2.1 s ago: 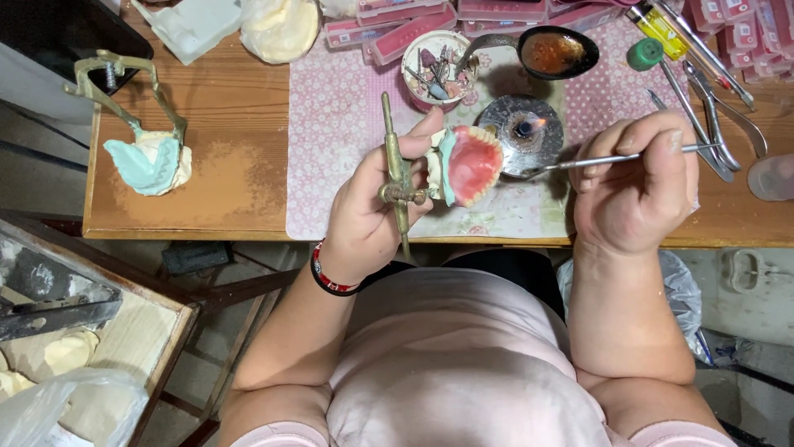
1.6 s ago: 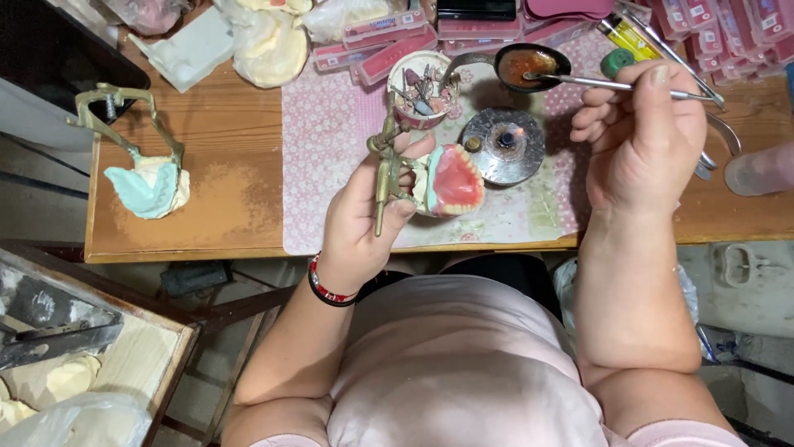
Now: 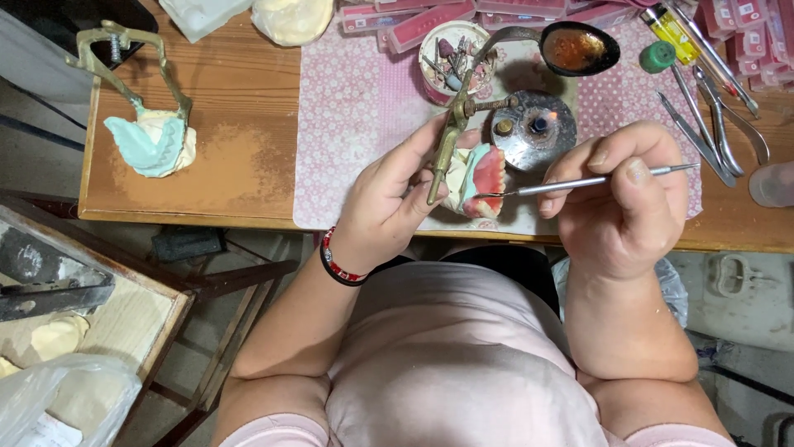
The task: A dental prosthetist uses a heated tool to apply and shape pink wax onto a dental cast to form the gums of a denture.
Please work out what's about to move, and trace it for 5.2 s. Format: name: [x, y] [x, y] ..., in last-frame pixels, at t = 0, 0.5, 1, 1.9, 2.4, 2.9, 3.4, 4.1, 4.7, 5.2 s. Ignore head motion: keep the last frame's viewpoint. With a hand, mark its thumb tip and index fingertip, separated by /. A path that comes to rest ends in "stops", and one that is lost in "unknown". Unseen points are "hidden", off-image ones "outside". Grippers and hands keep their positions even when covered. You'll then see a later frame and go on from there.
metal wax spatula: [587, 181] [599, 214] [604, 210] [611, 212] [634, 133] [601, 188] [598, 188] [588, 244] stops
right hand: [624, 165]/[600, 164] [624, 210]/[610, 196] [639, 208]/[615, 195] [653, 211]/[621, 201] [666, 120]/[640, 127] [636, 183]/[612, 176] [627, 183]/[610, 175] [614, 267]/[581, 238] [624, 280]/[592, 248] [614, 271]/[581, 244]

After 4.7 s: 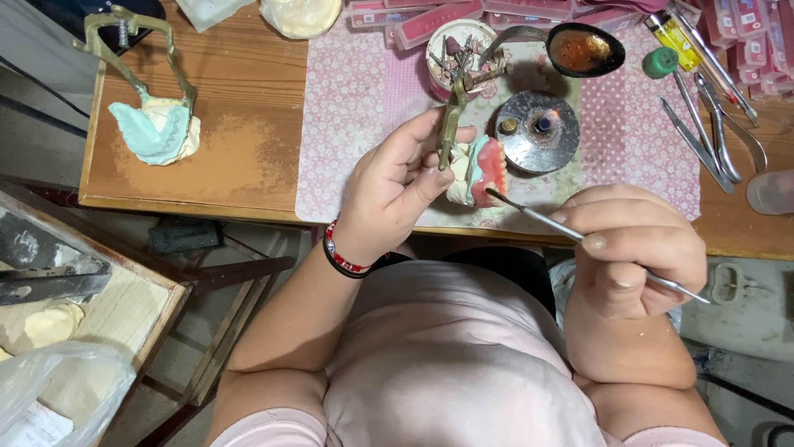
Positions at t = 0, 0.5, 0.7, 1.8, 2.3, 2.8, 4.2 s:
pink wax denture on cast and brass articulator: [469, 165] [468, 165] [467, 165] [464, 166] [465, 165] [465, 164] [447, 161]
metal wax spatula: [597, 246] [591, 244] [588, 240] [700, 98] [699, 113] [708, 117] [635, 150]
left hand: [449, 169]/[446, 111] [447, 168]/[442, 110] [448, 167]/[441, 109] [445, 167]/[442, 111] [445, 165]/[444, 110] [445, 165]/[441, 109] [410, 141]/[431, 108]
right hand: [625, 276]/[594, 245] [616, 268]/[583, 242] [614, 259]/[580, 237] [739, 93]/[708, 89] [730, 101]/[705, 104] [740, 108]/[717, 109] [690, 141]/[642, 147]

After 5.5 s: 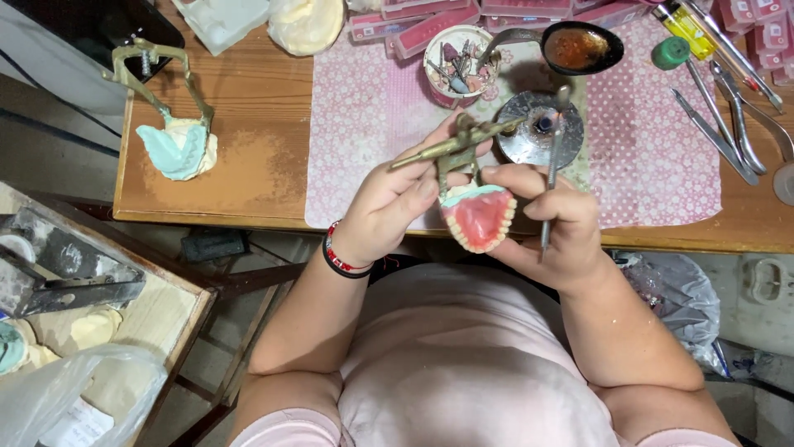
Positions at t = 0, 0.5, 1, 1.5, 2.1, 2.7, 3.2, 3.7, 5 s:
pink wax denture on cast and brass articulator: [470, 192] [502, 186] [479, 176] [470, 132] [453, 134] [446, 132] [448, 129] [453, 125] [465, 127]
metal wax spatula: [553, 171] [600, 164] [579, 159] [683, 85] [707, 98] [666, 142] [629, 158] stops
left hand: [439, 179]/[479, 151] [482, 255]/[480, 171] [472, 208]/[469, 161] [458, 177]/[455, 120] [460, 180]/[440, 124] [463, 179]/[434, 123] [466, 174]/[441, 123] [468, 175]/[440, 116] [470, 176]/[449, 116]
right hand: [480, 241]/[539, 213] [496, 242]/[580, 216] [486, 261]/[559, 196] [713, 73]/[688, 75] [730, 97]/[720, 92] [660, 172]/[662, 151] [632, 162]/[626, 153] unknown

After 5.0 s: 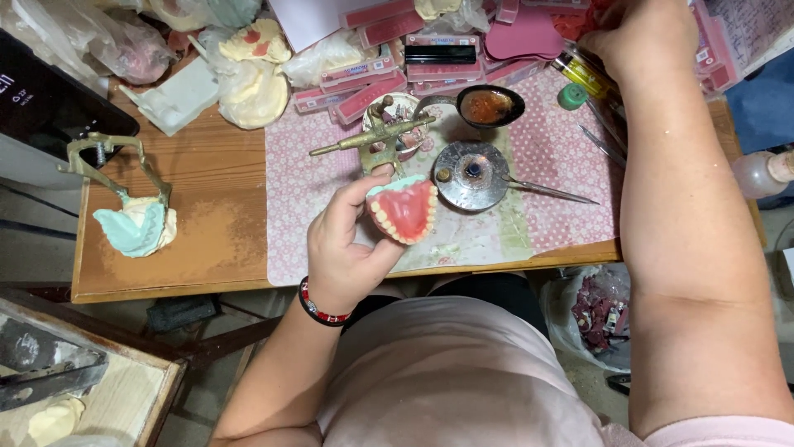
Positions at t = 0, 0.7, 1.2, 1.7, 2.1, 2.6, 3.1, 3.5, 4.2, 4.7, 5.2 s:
pink wax denture on cast and brass articulator: [398, 185] [399, 186] [399, 184] [397, 184] [399, 189] [400, 191] [399, 190] [401, 189] [383, 170] [396, 188] [407, 186]
metal wax spatula: [546, 190] [546, 190] [546, 190] [546, 190] [546, 190] [546, 190] [546, 190] [546, 190] [549, 191] [569, 189] [548, 170]
small pink wax piece: hidden hidden hidden hidden hidden hidden [592, 11] [488, 98] stops
left hand: [410, 226]/[383, 177] [412, 225]/[385, 177] [413, 226]/[385, 177] [409, 225]/[387, 179] [413, 226]/[385, 182] [413, 227]/[387, 183] [413, 224]/[389, 182] [413, 226]/[386, 181] [402, 217]/[372, 164] [410, 225]/[387, 179] [414, 229]/[391, 176]
right hand: [583, 44]/[607, 33] [621, 38]/[643, 34] [520, 92]/[531, 89] unknown

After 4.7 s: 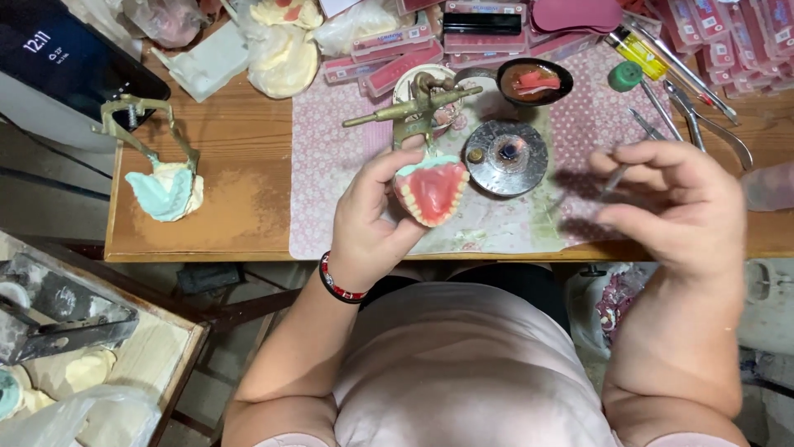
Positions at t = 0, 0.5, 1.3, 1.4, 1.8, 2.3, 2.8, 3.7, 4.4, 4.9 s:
pink wax denture on cast and brass articulator: [427, 166] [438, 165] [439, 170] [440, 170] [444, 172] stops
metal wax spatula: [617, 178] [595, 155] [628, 117] [628, 117] [591, 170] [567, 185] [553, 196] [627, 120] [547, 192] [551, 189]
left hand: [438, 206]/[418, 156] [442, 211]/[422, 153] [448, 215]/[423, 159] [446, 215]/[423, 160] [444, 214]/[429, 161] [426, 221]/[431, 165] [431, 218]/[431, 165] [439, 218]/[423, 160] [431, 224]/[428, 164] [433, 222]/[427, 164]
right hand: [599, 208]/[623, 158] [612, 149]/[593, 148] [640, 109]/[626, 108] [641, 110]/[626, 108] [610, 165]/[594, 162] [584, 192]/[572, 180] [574, 202]/[563, 191] [640, 110]/[629, 110] [568, 197]/[556, 187] [571, 194]/[562, 185]

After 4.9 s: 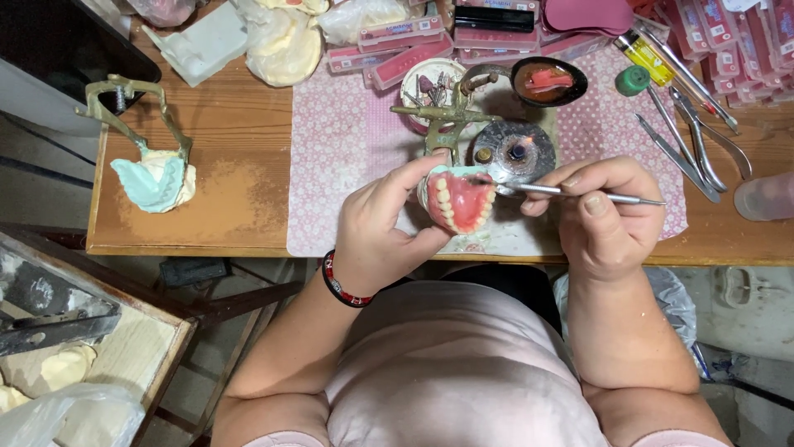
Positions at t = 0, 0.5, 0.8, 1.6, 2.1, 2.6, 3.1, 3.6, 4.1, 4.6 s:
metal wax spatula: [566, 191] [580, 187] [586, 188] [642, 124] [588, 192] [568, 205] [563, 213] [640, 144] [639, 122] [568, 179]
right hand: [585, 197]/[574, 187] [602, 192]/[587, 183] [608, 192]/[593, 183] [656, 115]/[643, 116] [613, 195]/[602, 187] [588, 213]/[579, 202] [580, 218]/[569, 210] [651, 148]/[637, 140] [653, 114]/[641, 116] [596, 182]/[583, 173]

